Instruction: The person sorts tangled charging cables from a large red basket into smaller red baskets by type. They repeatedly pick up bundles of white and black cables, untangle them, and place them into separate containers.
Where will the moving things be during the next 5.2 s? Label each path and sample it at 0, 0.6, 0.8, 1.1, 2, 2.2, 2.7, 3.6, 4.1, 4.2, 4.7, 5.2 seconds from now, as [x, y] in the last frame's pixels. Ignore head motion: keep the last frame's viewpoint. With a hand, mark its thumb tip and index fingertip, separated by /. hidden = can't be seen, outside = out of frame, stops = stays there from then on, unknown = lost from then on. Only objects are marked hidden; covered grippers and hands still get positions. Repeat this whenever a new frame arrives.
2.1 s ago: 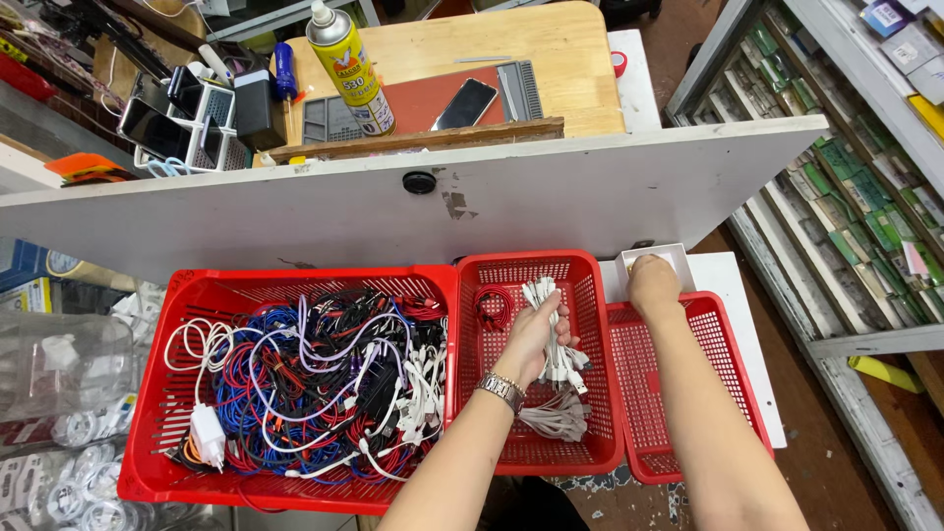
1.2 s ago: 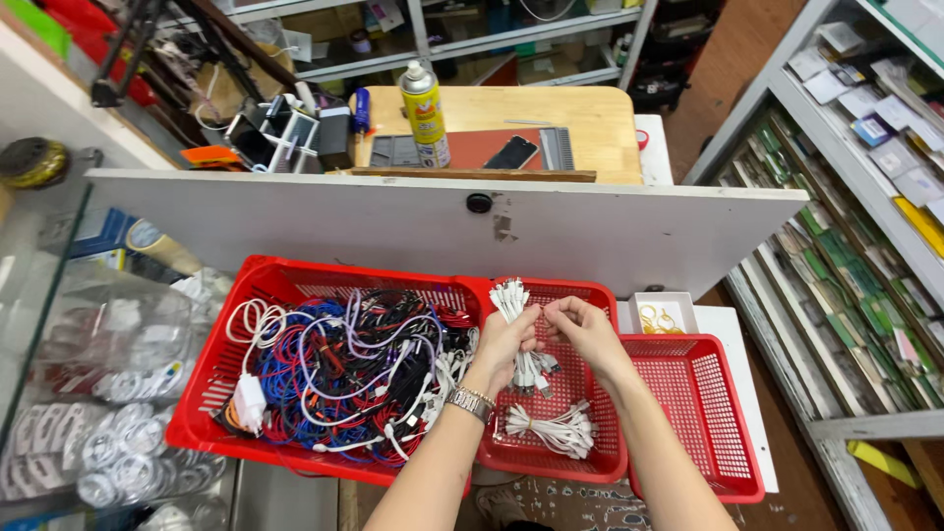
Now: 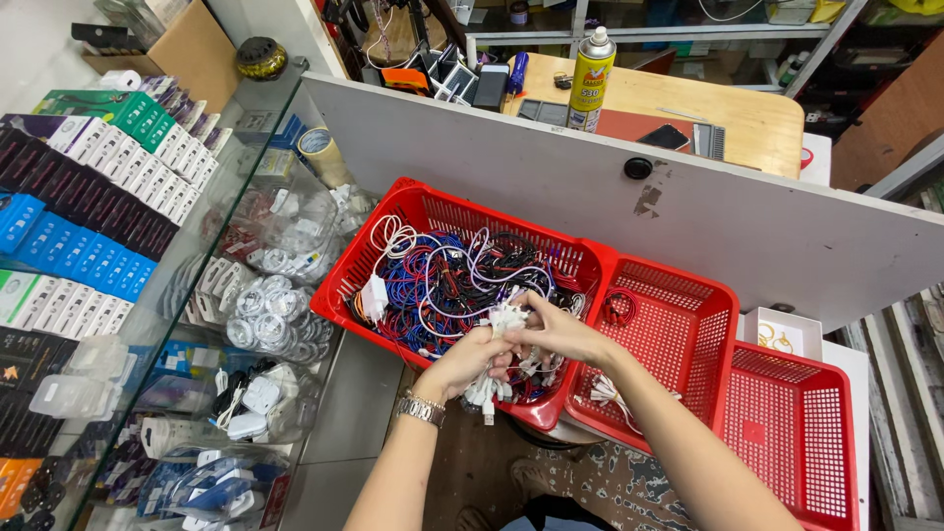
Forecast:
bundle of short white cables: [496, 354] [488, 346] [503, 330] [527, 314] [583, 310] [595, 318] [636, 370] [646, 379] [648, 417] [635, 409] [605, 406] [605, 406]
left hand: [513, 338]/[515, 352] [497, 319]/[500, 325] [504, 310]/[509, 311] [524, 320]/[527, 321] [555, 298]/[572, 296] [563, 300]/[579, 304] [567, 319]/[567, 317] [545, 323]/[556, 328] [616, 377]/[623, 377] [614, 370]/[622, 370] [484, 314]/[495, 312] [447, 317]/[464, 318]
right hand: [508, 332]/[515, 318] [560, 310]/[575, 337] [579, 299]/[558, 295] [550, 301]/[536, 276] [558, 338]/[559, 313] [579, 331]/[569, 312] [631, 385]/[641, 376] [643, 389]/[642, 368] [650, 427]/[650, 410] [637, 427]/[631, 407] [535, 319]/[535, 312] [478, 304]/[485, 301]

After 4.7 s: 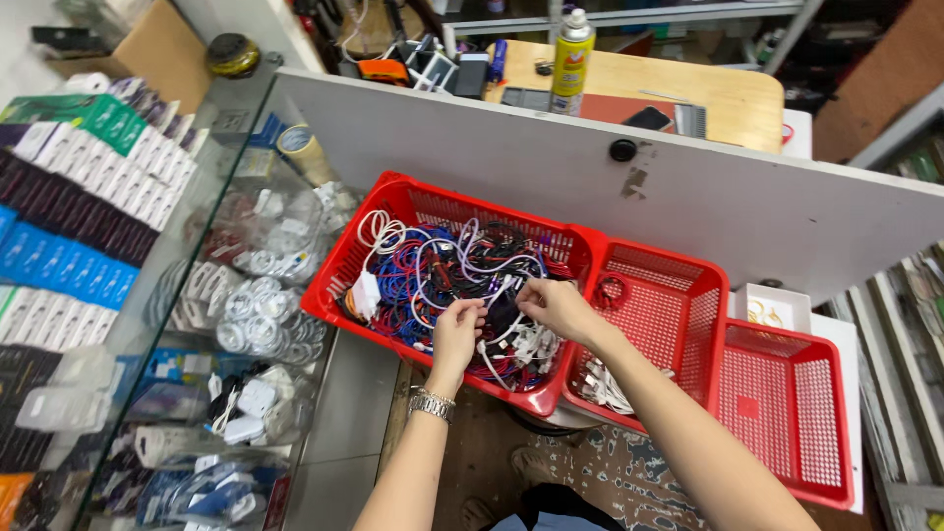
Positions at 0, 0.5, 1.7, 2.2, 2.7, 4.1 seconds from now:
bundle of short white cables: [531, 348] [531, 348] [418, 306] [429, 323] [381, 345] [403, 350]
left hand: [474, 305]/[484, 302] [436, 310]/[454, 310] [413, 301]/[434, 296] [411, 309]/[428, 293] [365, 313]/[387, 299] [377, 315]/[403, 316]
right hand: [525, 307]/[525, 301] [468, 296]/[474, 292] [490, 333]/[490, 329] [448, 300]/[453, 307] [449, 315]/[443, 310] [417, 279]/[423, 273]

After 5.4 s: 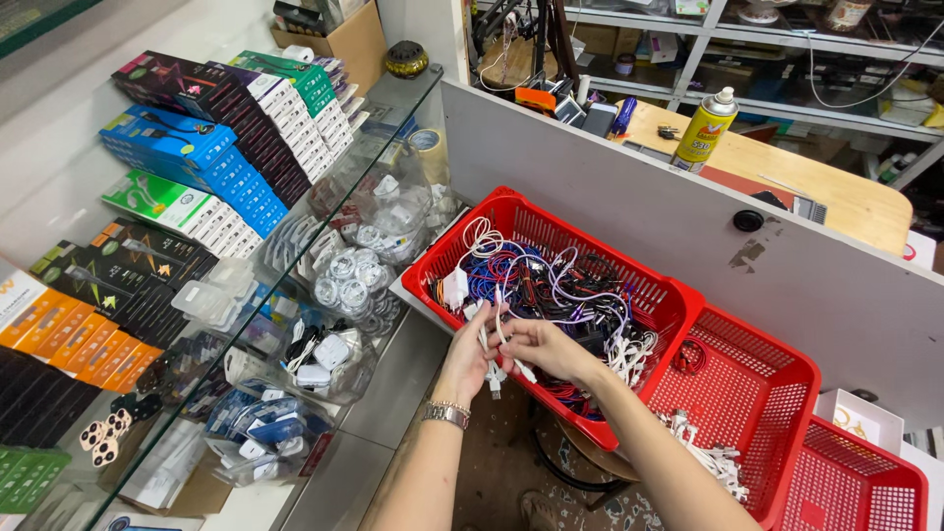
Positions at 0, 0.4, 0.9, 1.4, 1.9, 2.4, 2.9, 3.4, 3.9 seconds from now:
bundle of short white cables: [488, 347] [479, 337] [545, 352] [542, 352] [540, 338] [531, 320] [524, 318] [505, 331] [524, 347]
left hand: [483, 307]/[501, 313] [484, 301]/[490, 299] [555, 323]/[562, 335] [558, 332]/[575, 337] [553, 313]/[567, 320] [544, 305]/[557, 303] [526, 298]/[549, 304] [498, 298]/[510, 309] [523, 316]/[535, 323]
right hand: [503, 350]/[489, 348] [565, 318]/[559, 310] [563, 324]/[565, 309] [612, 356]/[623, 350] [584, 322]/[598, 332] [552, 334]/[546, 342] [542, 328]/[537, 359] [606, 360]/[609, 359] [565, 298]/[567, 301]

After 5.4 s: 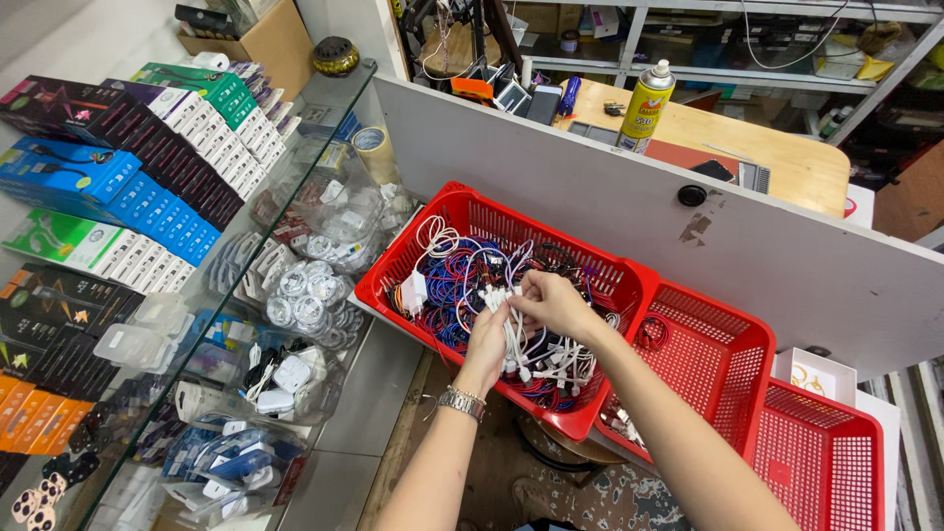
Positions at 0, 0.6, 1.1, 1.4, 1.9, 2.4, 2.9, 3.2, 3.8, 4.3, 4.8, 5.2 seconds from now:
bundle of short white cables: [509, 332] [505, 334] [512, 330] [511, 328] [519, 328] [521, 328] [505, 322] [498, 327] [482, 321] [512, 329] [525, 324] [514, 322]
left hand: [502, 302]/[521, 305] [503, 303]/[515, 313] [512, 298]/[523, 306] [510, 297]/[520, 304] [521, 300]/[528, 307] [528, 296]/[534, 300] [513, 293]/[514, 302] [503, 294]/[518, 306] [471, 289]/[481, 300] [510, 306]/[519, 308] [531, 304]/[535, 308] [515, 294]/[522, 299]
right hand: [512, 298]/[522, 300] [506, 289]/[490, 282] [516, 285]/[513, 284] [589, 348]/[597, 328] [592, 331]/[587, 320] [558, 285]/[553, 278] [531, 299]/[529, 308] [503, 307]/[503, 317] [567, 335]/[576, 335] [566, 314]/[570, 320] [567, 293]/[559, 301] [565, 275]/[556, 285]

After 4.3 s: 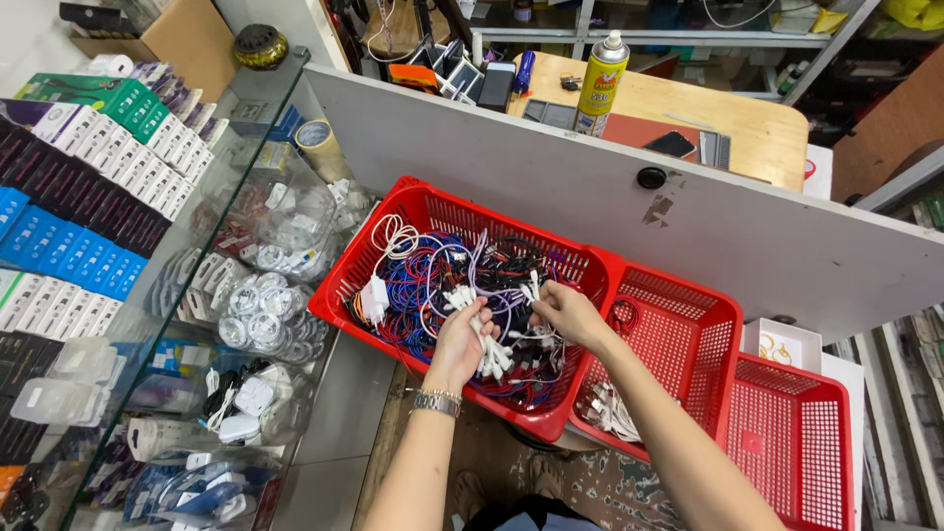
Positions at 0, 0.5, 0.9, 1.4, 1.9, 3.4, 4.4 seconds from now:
bundle of short white cables: [479, 329] [493, 323] [481, 322] [484, 317] [463, 311] [464, 343] [471, 328]
left hand: [476, 305]/[485, 306] [496, 301]/[501, 305] [479, 293]/[487, 296] [485, 292]/[507, 297] [445, 287]/[459, 293] [468, 311]/[479, 312] [473, 291]/[488, 302]
right hand: [534, 308]/[539, 313] [532, 289]/[524, 298] [528, 270]/[520, 281] [496, 304]/[489, 322] [479, 323]/[476, 344] [503, 273]/[508, 267] [482, 317]/[486, 331]

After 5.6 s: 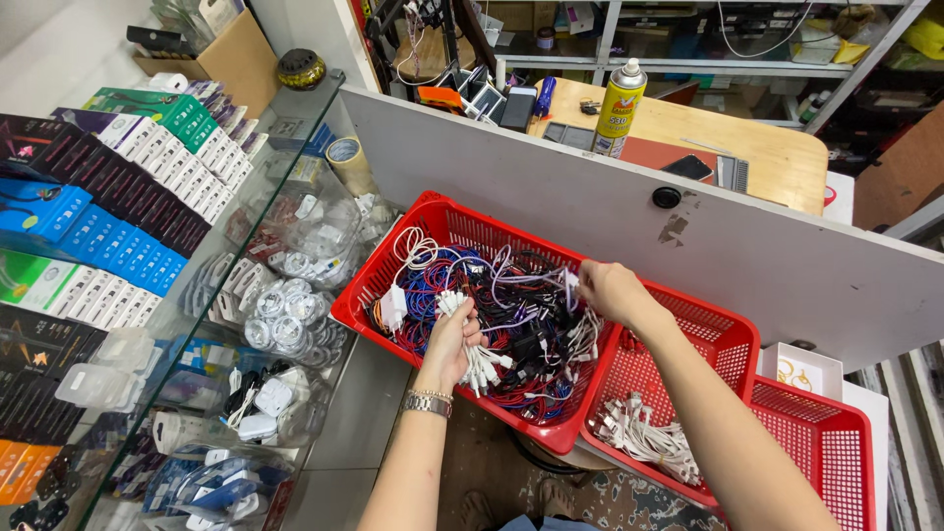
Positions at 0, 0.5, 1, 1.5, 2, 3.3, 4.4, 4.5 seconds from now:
bundle of short white cables: [469, 342] [472, 347] [477, 348] [465, 339] [487, 346] [446, 334] [596, 351] [628, 352]
left hand: [469, 297]/[473, 312] [473, 305]/[478, 320] [474, 309]/[481, 324] [459, 301]/[471, 315] [487, 313]/[499, 330] [433, 297]/[444, 308] [608, 332]/[610, 343] [641, 334]/[644, 344]
right hand: [577, 286]/[588, 283] [593, 336]/[590, 323] [564, 327]/[574, 324] [537, 351]/[549, 356] [491, 323]/[498, 341] [546, 304]/[546, 303] [661, 293]/[649, 296] [655, 311]/[644, 308]

